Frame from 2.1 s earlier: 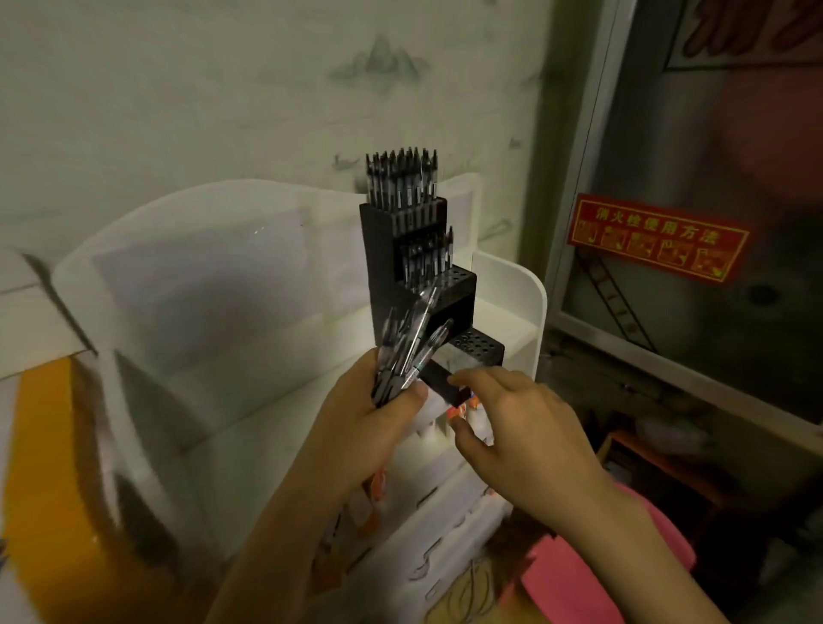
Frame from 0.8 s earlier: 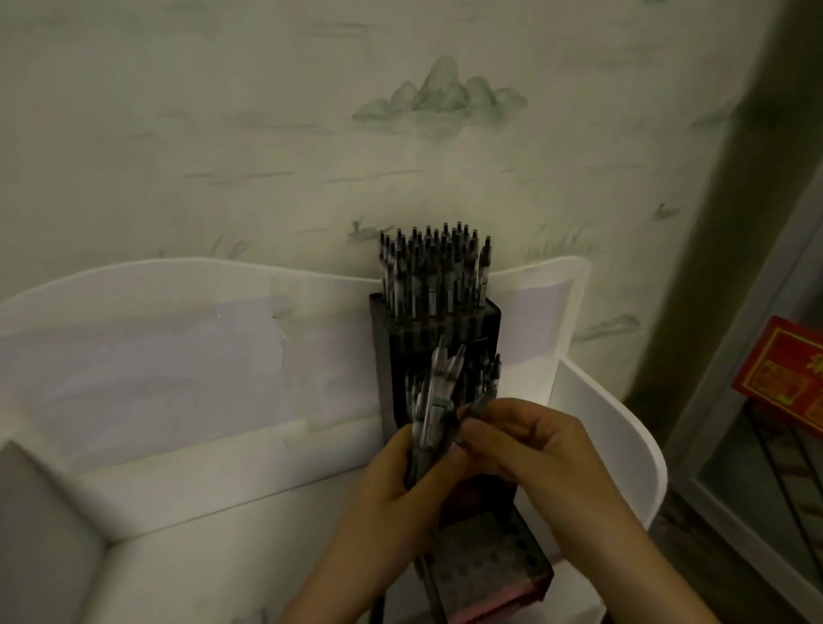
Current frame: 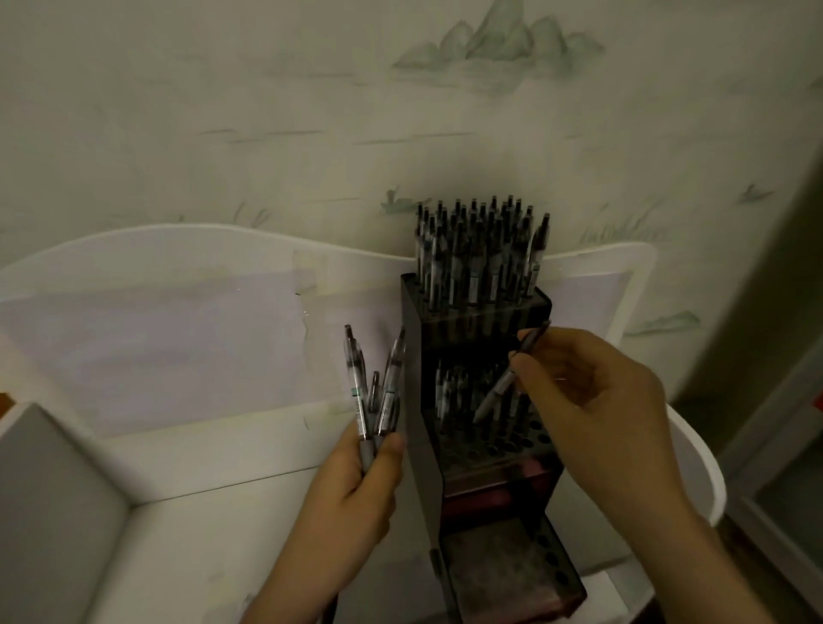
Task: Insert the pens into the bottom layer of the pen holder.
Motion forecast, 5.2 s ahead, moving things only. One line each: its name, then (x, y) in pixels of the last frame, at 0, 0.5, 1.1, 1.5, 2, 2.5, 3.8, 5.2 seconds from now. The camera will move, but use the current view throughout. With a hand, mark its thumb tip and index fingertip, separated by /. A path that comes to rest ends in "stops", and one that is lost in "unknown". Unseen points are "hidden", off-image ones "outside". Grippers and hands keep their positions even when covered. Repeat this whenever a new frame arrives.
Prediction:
bunch of clear black pens: (374, 405) (357, 403) (366, 405) (400, 420) (406, 456) (396, 425) (375, 429) (410, 408)
clear black gel pen: (508, 376) (463, 400) (446, 416) stops
clear black gel pen: hidden hidden hidden hidden (431, 404) (516, 374) (470, 413) (471, 421)
clear black gel pen: hidden hidden hidden hidden hidden (426, 412) (408, 406) (505, 400)
left hand: (395, 432)/(392, 457) (381, 433)/(379, 461) (387, 435)/(387, 465) (414, 455)/(426, 459) (441, 476)/(432, 453) (424, 440)/(419, 432) (407, 444)/(405, 448) (429, 411)/(430, 437)
right hand: (520, 361)/(521, 338) (467, 389)/(467, 371) (441, 418)/(453, 388) (447, 389)/(457, 364) (419, 402)/(428, 406) (519, 344)/(528, 346) (453, 421)/(471, 400) (506, 365)/(513, 360)

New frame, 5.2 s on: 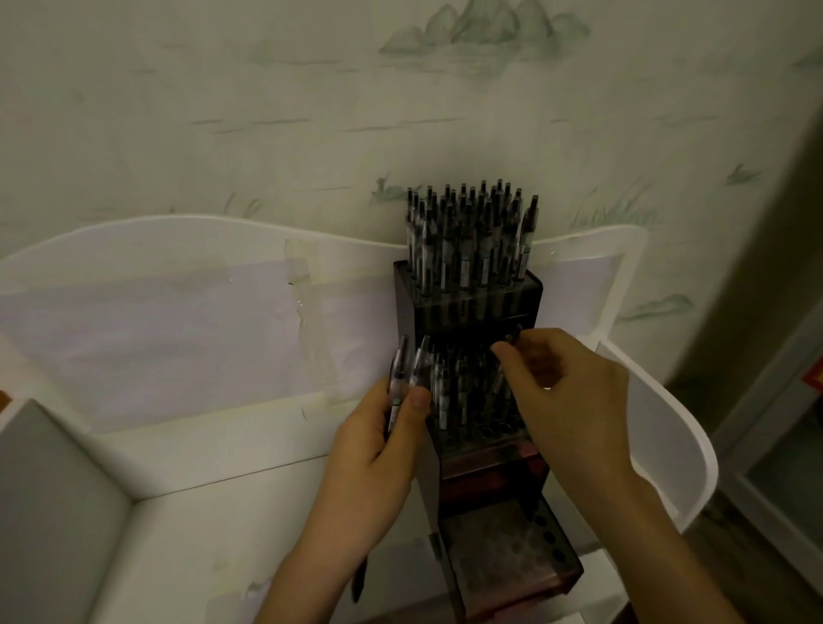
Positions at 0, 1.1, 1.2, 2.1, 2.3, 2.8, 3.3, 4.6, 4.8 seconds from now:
bunch of clear black pens: (404, 389) (429, 383) (436, 381) (424, 368) (423, 365) (427, 366) (420, 380) (420, 391) (418, 416)
clear black gel pen: (498, 380) (484, 396) hidden hidden hidden hidden hidden hidden hidden
clear black gel pen: (418, 369) (440, 379) (452, 380) (573, 335) (543, 353) (514, 369) (510, 367) hidden hidden
clear black gel pen: hidden hidden hidden (429, 359) (427, 357) (432, 358) (424, 375) (424, 384) (432, 395)
left hand: (421, 389)/(425, 417) (438, 395)/(450, 426) (451, 398)/(466, 428) (440, 372)/(439, 417) (437, 373)/(432, 424) (443, 373)/(444, 412) (440, 386)/(442, 412) (439, 395)/(446, 411) (447, 398)/(451, 417)
right hand: (498, 345)/(505, 340) (488, 384)/(495, 375) (476, 390)/(468, 376) (591, 311)/(588, 308) (551, 331)/(551, 329) (511, 349)/(514, 342) (509, 347)/(512, 337) (462, 361)/(460, 345) (439, 370)/(434, 365)

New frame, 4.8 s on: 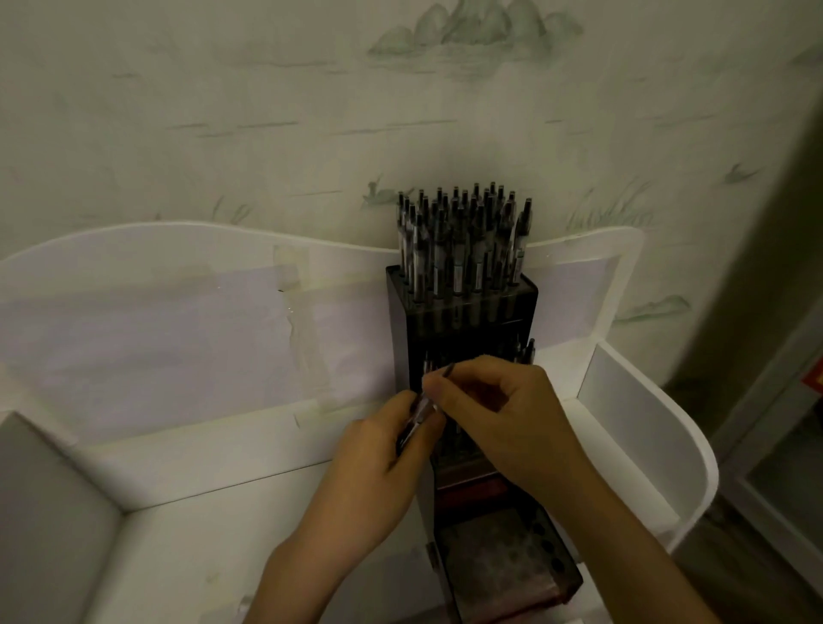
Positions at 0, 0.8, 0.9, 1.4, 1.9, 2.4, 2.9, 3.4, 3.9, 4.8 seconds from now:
clear black gel pen: (423, 407) (564, 351) (561, 360) (527, 372) (520, 377) (516, 392) (510, 394) hidden hidden hidden
clear black gel pen: hidden hidden hidden (352, 532) hidden hidden hidden (383, 528) (429, 503) (542, 361)
left hand: (440, 409)/(445, 428) (420, 406)/(416, 438) (416, 404)/(417, 435) (396, 404)/(401, 423) (377, 417)/(388, 424) (378, 418)/(392, 423) (383, 405)/(398, 412) (385, 417)/(406, 425) (405, 489)/(402, 440) (377, 478)/(384, 443)
right hand: (431, 381)/(426, 374) (588, 315)/(579, 319) (578, 326)/(570, 329) (531, 349)/(530, 349) (517, 351)/(514, 345) (505, 387)/(516, 360) (421, 485)/(429, 464) (348, 522)/(336, 529) (423, 532)/(419, 519) (529, 391)/(531, 387)

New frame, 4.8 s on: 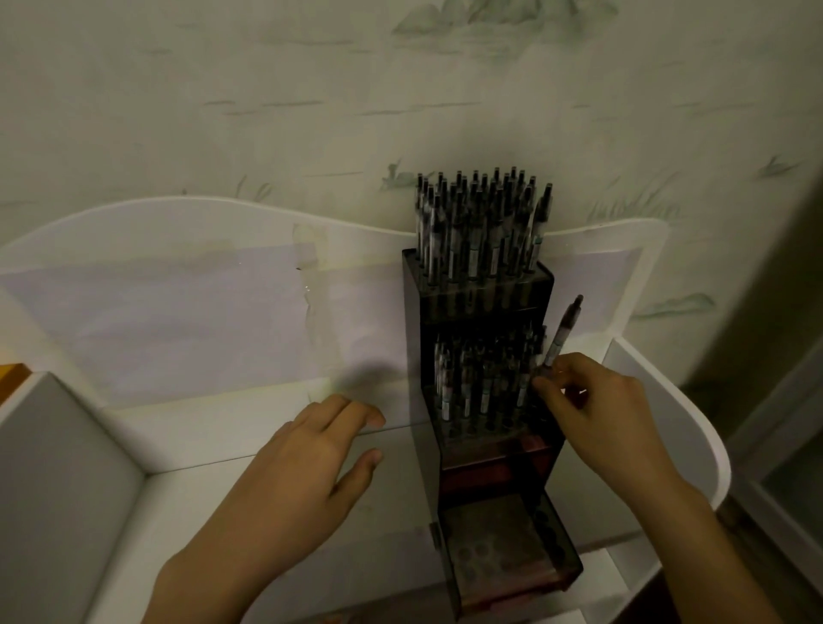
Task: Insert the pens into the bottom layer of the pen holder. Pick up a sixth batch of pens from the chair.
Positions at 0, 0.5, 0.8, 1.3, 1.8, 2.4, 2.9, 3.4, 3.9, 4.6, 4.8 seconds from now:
clear black gel pen: (554, 350) (538, 375) (540, 378) hidden hidden hidden hidden hidden hidden hidden hidden
left hand: (384, 452)/(392, 420) (378, 454)/(387, 424) (380, 454)/(388, 426) (350, 468)/(354, 434) outside unknown
right hand: (539, 379)/(541, 375) (532, 402)/(536, 393) (533, 401)/(544, 382) (441, 473)/(443, 440) outside outside outside outside outside outside outside

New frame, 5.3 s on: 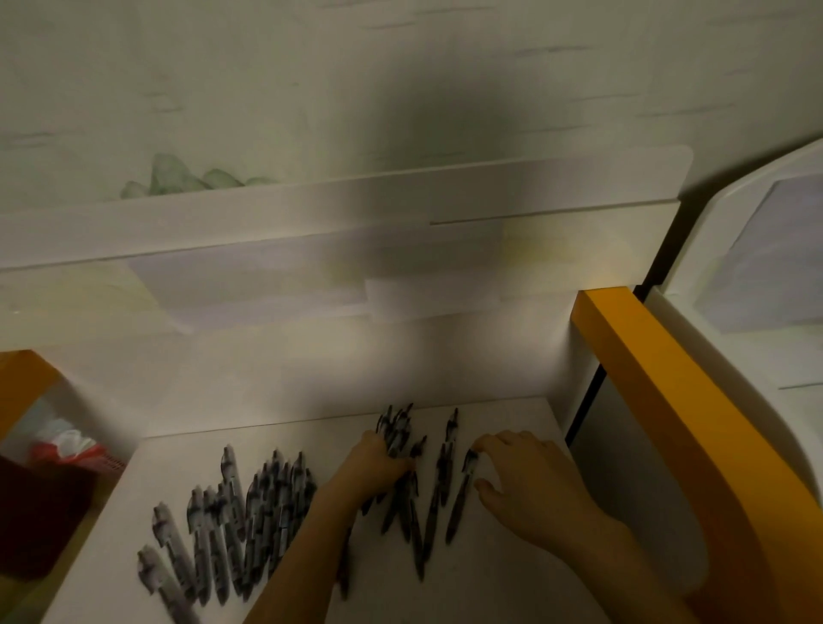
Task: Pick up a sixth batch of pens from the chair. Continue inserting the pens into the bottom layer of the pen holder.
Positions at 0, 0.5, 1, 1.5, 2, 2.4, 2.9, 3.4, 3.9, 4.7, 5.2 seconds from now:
bunch of clear black pens: (388, 450) (376, 443) (368, 429) (739, 470) hidden outside outside outside outside outside outside
left hand: (417, 457)/(390, 448) (392, 466)/(379, 467) (397, 441)/(389, 435) (720, 515)/(714, 487) outside outside outside outside outside outside outside
right hand: (472, 467)/(468, 438) (467, 473)/(465, 444) (457, 499)/(455, 451) outside/(819, 548) unknown

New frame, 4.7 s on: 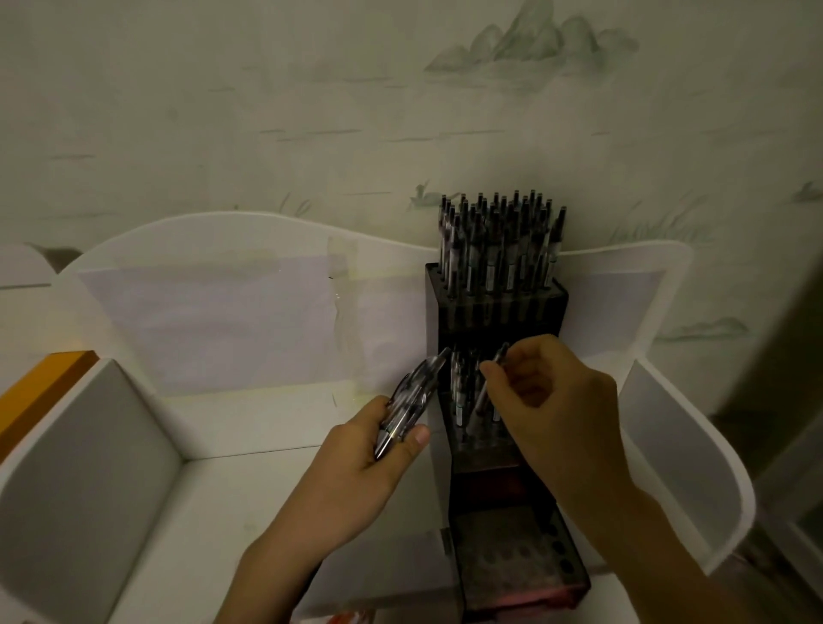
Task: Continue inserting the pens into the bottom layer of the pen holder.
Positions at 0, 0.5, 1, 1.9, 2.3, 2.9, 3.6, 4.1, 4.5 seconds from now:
bunch of clear black pens: (408, 407) (401, 409) (405, 412) (431, 423) (428, 423) (402, 409) (401, 413) (403, 416) (408, 416)
clear black gel pen: (485, 390) (463, 406) (464, 412) hidden hidden hidden hidden hidden hidden
clear black gel pen: hidden hidden hidden (446, 419) (452, 430) (524, 391) (498, 400) (483, 409) (484, 411)
left hand: (424, 426)/(413, 436) (418, 427)/(406, 441) (422, 431)/(412, 439) (451, 443)/(443, 443) (451, 442)/(449, 444) (412, 426)/(400, 449) (418, 432)/(411, 417) stops
right hand: (484, 367)/(504, 365) (454, 396)/(471, 396) (454, 398)/(475, 400) (439, 430)/(440, 421) (466, 439)/(458, 423) (537, 366)/(545, 347) (498, 369)/(506, 349) (472, 403)/(481, 374) (460, 415)/(468, 407)

